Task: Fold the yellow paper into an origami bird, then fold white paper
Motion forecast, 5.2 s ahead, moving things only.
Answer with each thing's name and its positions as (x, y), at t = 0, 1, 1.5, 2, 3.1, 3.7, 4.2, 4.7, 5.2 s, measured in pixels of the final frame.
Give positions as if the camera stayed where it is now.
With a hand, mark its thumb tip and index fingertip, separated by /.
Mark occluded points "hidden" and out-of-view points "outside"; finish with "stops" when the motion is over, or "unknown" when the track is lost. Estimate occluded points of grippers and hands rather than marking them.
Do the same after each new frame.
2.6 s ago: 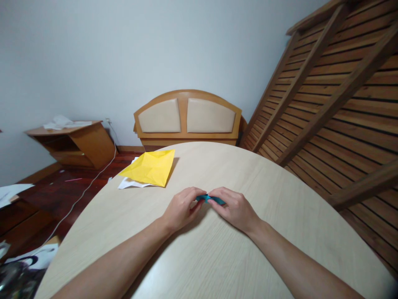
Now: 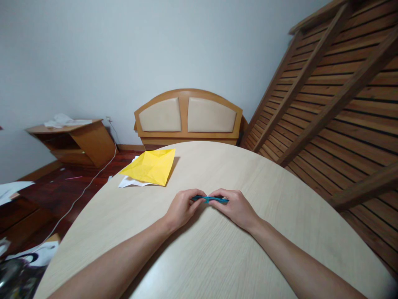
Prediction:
teal folded origami paper: (208, 199) (207, 192) (208, 196) (207, 196) (208, 197) (241, 172) (266, 169) (271, 171) (270, 172)
left hand: (204, 199)/(208, 200) (207, 198)/(203, 195) (203, 199)/(203, 199) (203, 203)/(208, 191) (202, 195)/(205, 187) (199, 195)/(202, 188) (199, 195)/(202, 188) (199, 195)/(202, 188) (192, 188)/(194, 181)
right hand: (210, 202)/(208, 200) (213, 191)/(211, 192) (213, 192)/(212, 192) (214, 198)/(208, 194) (214, 200)/(211, 203) (246, 175)/(245, 177) (270, 172)/(269, 173) (265, 174)/(269, 168) (226, 192)/(225, 182)

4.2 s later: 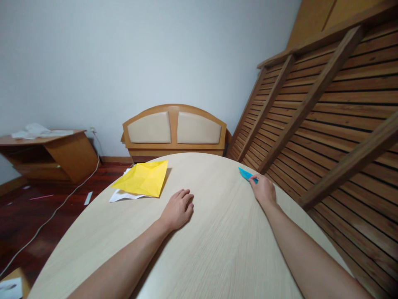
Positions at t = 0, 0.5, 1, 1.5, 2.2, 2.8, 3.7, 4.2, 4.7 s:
yellow paper sheet: (144, 179) (144, 179) (144, 179) (144, 177) (184, 195) (211, 219) (208, 214) stops
left hand: (191, 204)/(194, 197) (191, 204)/(193, 197) (184, 198)/(186, 191) (167, 191)/(164, 183) (211, 221)/(214, 215) (211, 235)/(209, 210) (202, 214)/(200, 197) (189, 203)/(187, 191) (194, 210)/(195, 196)
right hand: (251, 179)/(250, 180) (247, 181)/(250, 176) (215, 199)/(214, 190) (216, 199)/(214, 191) (225, 184)/(220, 184) (198, 201)/(194, 192) (210, 203)/(214, 189) (204, 210)/(204, 194) (207, 212)/(202, 201)

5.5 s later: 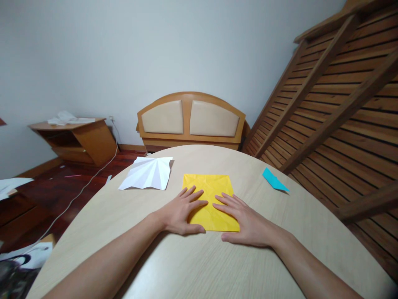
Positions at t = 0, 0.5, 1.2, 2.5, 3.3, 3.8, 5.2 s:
yellow paper sheet: (210, 200) (210, 198) (208, 190) (211, 199) (213, 199) (216, 196) (216, 203)
left hand: (203, 234)/(208, 202) (202, 228)/(209, 205) (199, 224)/(209, 207) (198, 201)/(194, 183) (210, 213)/(210, 203) (209, 215)/(211, 203) (207, 196)/(207, 196)
right hand: (222, 240)/(213, 205) (223, 233)/(215, 206) (227, 204)/(224, 206) (222, 201)/(218, 189) (216, 214)/(211, 193) (225, 204)/(212, 197) (223, 197)/(216, 193)

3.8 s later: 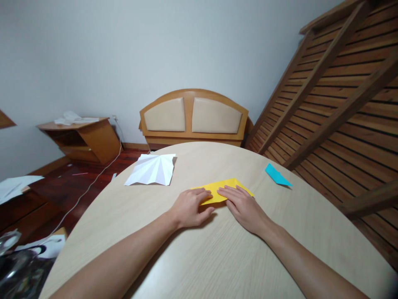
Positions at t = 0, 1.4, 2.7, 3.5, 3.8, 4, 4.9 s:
yellow paper sheet: (219, 191) (219, 197) (220, 221) (222, 217) (224, 211) (222, 207) (214, 212)
left hand: (213, 209)/(214, 198) (210, 190)/(210, 190) (215, 199)/(214, 202) (211, 194)/(211, 199) (211, 196)/(210, 199) (209, 192)/(208, 197) (204, 190)/(204, 179)
right hand: (228, 199)/(215, 192) (226, 192)/(219, 188) (219, 199)/(217, 199) (222, 195)/(222, 197) (227, 189)/(226, 193) (228, 187)/(226, 191) (220, 199)/(215, 198)

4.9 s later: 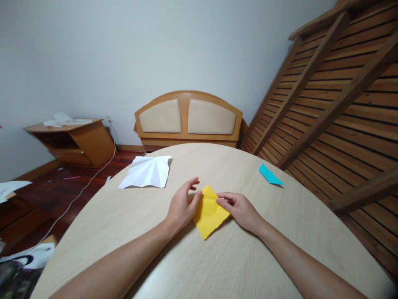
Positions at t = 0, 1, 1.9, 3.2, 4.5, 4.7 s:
yellow paper sheet: (209, 213) (209, 217) (210, 204) (213, 206) (209, 208) (209, 210)
left hand: (199, 191)/(199, 180) (200, 190)/(199, 195) (205, 201)/(205, 193) (210, 214)/(211, 207) (190, 183)/(188, 180) (193, 184)/(190, 184)
right hand: (215, 199)/(210, 198) (217, 195)/(225, 209) (224, 189)/(228, 202) (223, 199)/(218, 199) (219, 198)/(215, 194) (219, 196)/(217, 195)

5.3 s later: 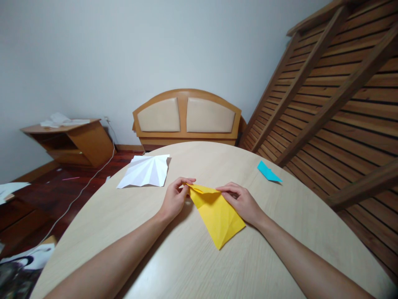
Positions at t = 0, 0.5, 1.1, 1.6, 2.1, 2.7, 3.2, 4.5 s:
yellow paper sheet: (217, 212) (218, 216) (215, 214) (214, 222) (207, 212) (239, 166) (218, 186) (224, 189)
left hand: (192, 184)/(192, 185) (192, 186)/(196, 190) (203, 189)/(198, 180) (205, 192)/(204, 192) (200, 186)/(200, 182) (198, 186)/(195, 179) (200, 205)/(206, 191) (197, 197)/(197, 200)
right hand: (221, 192)/(215, 192) (216, 196)/(214, 196) (217, 197)/(217, 198) (213, 212)/(211, 188) (216, 198)/(211, 198) (247, 176)/(241, 165) (217, 200)/(209, 197) (218, 195)/(222, 201)

